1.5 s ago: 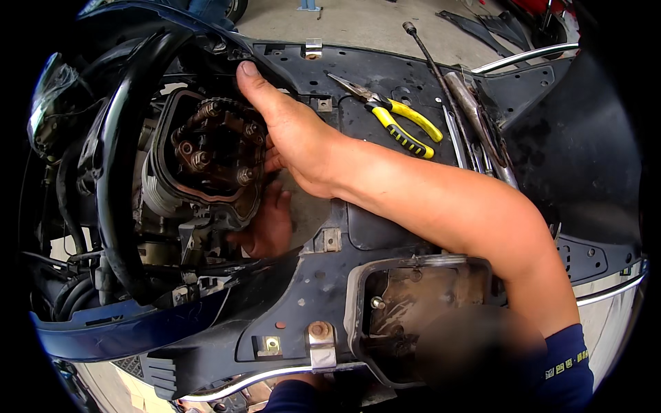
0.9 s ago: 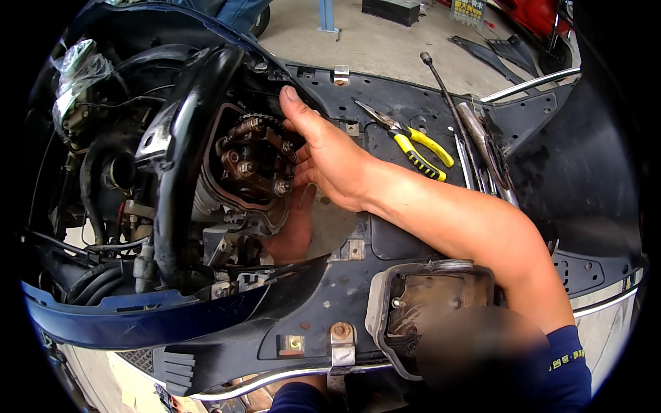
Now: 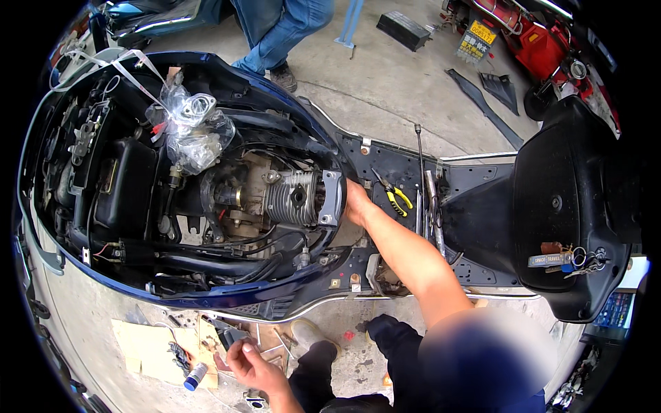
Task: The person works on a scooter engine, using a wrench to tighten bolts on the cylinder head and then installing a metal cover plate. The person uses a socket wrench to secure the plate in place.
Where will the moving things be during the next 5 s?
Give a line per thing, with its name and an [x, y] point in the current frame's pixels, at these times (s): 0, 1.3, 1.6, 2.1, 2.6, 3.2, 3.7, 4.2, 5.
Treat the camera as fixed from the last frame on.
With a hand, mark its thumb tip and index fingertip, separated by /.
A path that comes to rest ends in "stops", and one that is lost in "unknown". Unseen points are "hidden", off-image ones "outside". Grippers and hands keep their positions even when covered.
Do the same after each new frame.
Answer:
left hand: [244, 346]/[242, 342] [286, 173]/[293, 164] [290, 179]/[292, 175] [284, 172]/[281, 174] [285, 181]/[279, 177] [287, 171]/[281, 160] [291, 167]/[285, 156] [280, 189]/[284, 179] [289, 195]/[292, 186]
right hand: [339, 173]/[328, 185] [328, 188]/[321, 192] [326, 190]/[318, 195] [326, 192]/[317, 197] [328, 194]/[318, 198] [331, 194]/[320, 198] [331, 193]/[319, 198] [333, 191]/[321, 197] [334, 192]/[324, 197]

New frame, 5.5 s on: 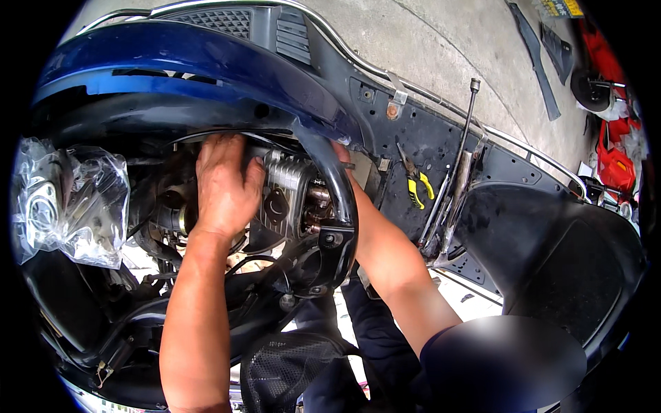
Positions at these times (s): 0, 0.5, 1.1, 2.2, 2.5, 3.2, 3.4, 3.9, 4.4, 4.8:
left hand: [250, 160]/[241, 134] [235, 150]/[229, 124] [241, 156]/[232, 120] [242, 168]/[229, 140] [239, 175]/[226, 151] [354, 305]/[349, 292] [350, 321]/[346, 313] [375, 327]/[373, 316] [371, 351]/[372, 339] [368, 375]/[366, 361]
right hand: [327, 126]/[305, 124] [332, 121]/[303, 114] [333, 116]/[299, 104] [330, 137]/[305, 146] [342, 153]/[314, 159] [368, 171]/[354, 172] [360, 169]/[346, 176] [351, 178]/[338, 182] [426, 236]/[425, 235] [438, 283]/[440, 278]

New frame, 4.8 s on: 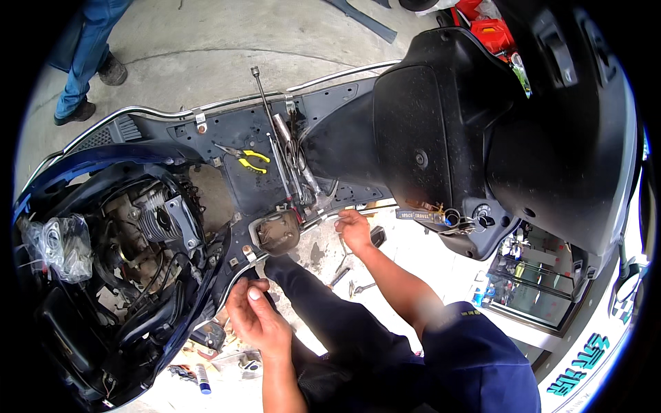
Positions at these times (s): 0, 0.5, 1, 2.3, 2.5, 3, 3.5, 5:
left hand: [252, 291]/[243, 280] [303, 309]/[295, 301] [346, 341]/[338, 327] [383, 368]/[365, 363] [430, 362]/[431, 341] outside [370, 333]/[365, 329] [328, 335]/[322, 329]
right hand: [336, 220]/[338, 216] [315, 203]/[316, 199] [378, 277]/[379, 271] [392, 321]/[391, 322] [395, 309]/[395, 309] [396, 287]/[395, 283] [375, 260]/[373, 258] [332, 247]/[331, 244]

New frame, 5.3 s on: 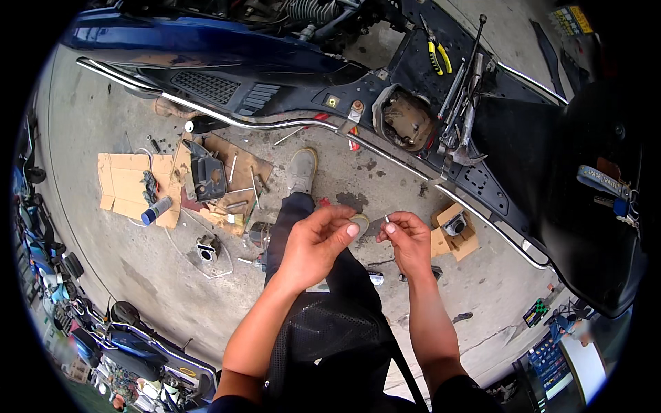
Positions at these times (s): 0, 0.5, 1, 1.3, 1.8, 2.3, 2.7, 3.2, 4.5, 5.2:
silver T-handle socket wrench: [255, 188] [255, 188] [241, 191] [240, 220] [354, 219] [480, 122] [485, 127] [475, 124] [456, 100] [446, 78]
small silver bolt: [387, 219] [272, 296] [242, 290] [225, 293] [199, 269] [354, 96] [416, 47] [411, 58] [395, 59] [385, 47]
left hand: [355, 229]/[350, 214] [277, 291]/[270, 290] [247, 291]/[237, 288] [226, 290]/[226, 291] [208, 283]/[214, 265] outside/[395, 17] [418, 37]/[414, 49] [410, 55]/[414, 61] [399, 60]/[399, 63] [387, 47]/[388, 49]
right hand: [388, 226]/[388, 219] [296, 225]/[294, 210] [251, 195]/[249, 192] [254, 226]/[251, 218] [394, 251]/[392, 231] [526, 213]/[524, 196] [527, 202]/[524, 189] [516, 190]/[513, 181] [501, 135]/[507, 135] [489, 106]/[491, 106]

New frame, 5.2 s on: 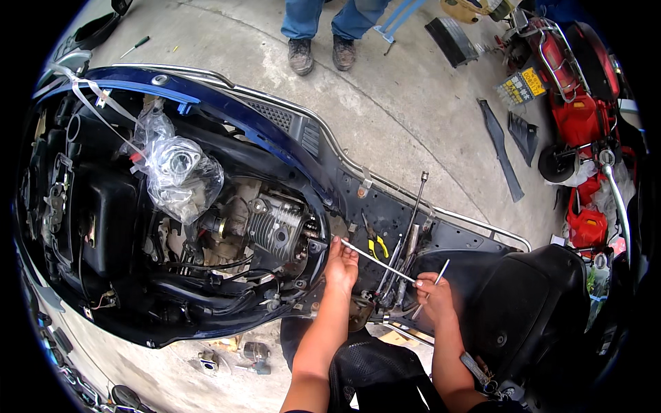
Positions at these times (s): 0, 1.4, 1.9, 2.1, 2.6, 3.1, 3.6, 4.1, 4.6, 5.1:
silver T-handle socket wrench: [384, 265] [370, 250] [365, 241] [367, 240] [371, 241] [369, 239] [367, 238] [369, 241] [365, 245] [365, 253]
small silver bolt: [335, 237] [322, 217] [323, 214] hidden hidden hidden hidden hidden hidden [326, 223]
left hand: [336, 238]/[337, 239] [330, 228]/[324, 219] [330, 224]/[321, 211] [332, 224]/[323, 213] [325, 224]/[333, 220] [327, 228]/[328, 221] [329, 226]/[332, 223] [330, 227]/[335, 223] [332, 228]/[326, 217] [323, 227]/[331, 226]
right hand: [418, 283]/[421, 278] [402, 271]/[400, 268] [396, 261]/[395, 258] [400, 259]/[398, 255] [401, 258]/[399, 257] [401, 257]/[399, 257] [399, 255]/[397, 254] [399, 259]/[397, 258] [399, 267]/[397, 266] [399, 276]/[396, 275]

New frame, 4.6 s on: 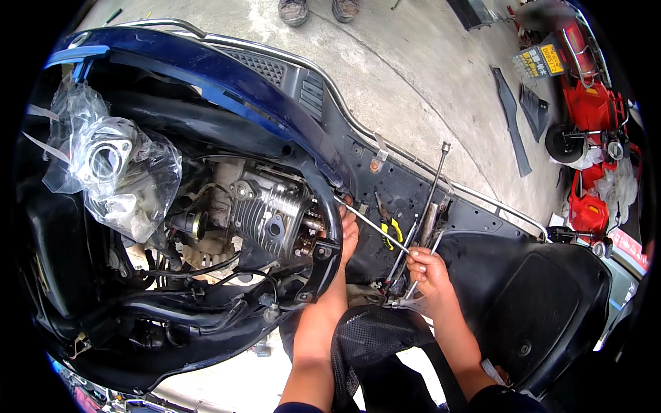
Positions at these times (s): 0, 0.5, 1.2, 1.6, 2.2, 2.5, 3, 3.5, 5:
silver T-handle socket wrench: [377, 228] [376, 236] [376, 236] [371, 224] [369, 216] [369, 214] [361, 211] stops
left hand: [336, 208]/[329, 194] [325, 206]/[335, 204] [328, 218]/[330, 205] [358, 264]/[356, 246] [279, 269]/[284, 260] [270, 188]/[262, 187] [268, 179]/[263, 175] [264, 179]/[259, 176] [256, 172]/[259, 164]
right hand: [415, 253]/[412, 252] [413, 263]/[410, 261] [411, 263]/[407, 260] [411, 251]/[408, 249] [407, 242]/[405, 238] [407, 240]/[406, 239] [403, 235]/[401, 234] stops

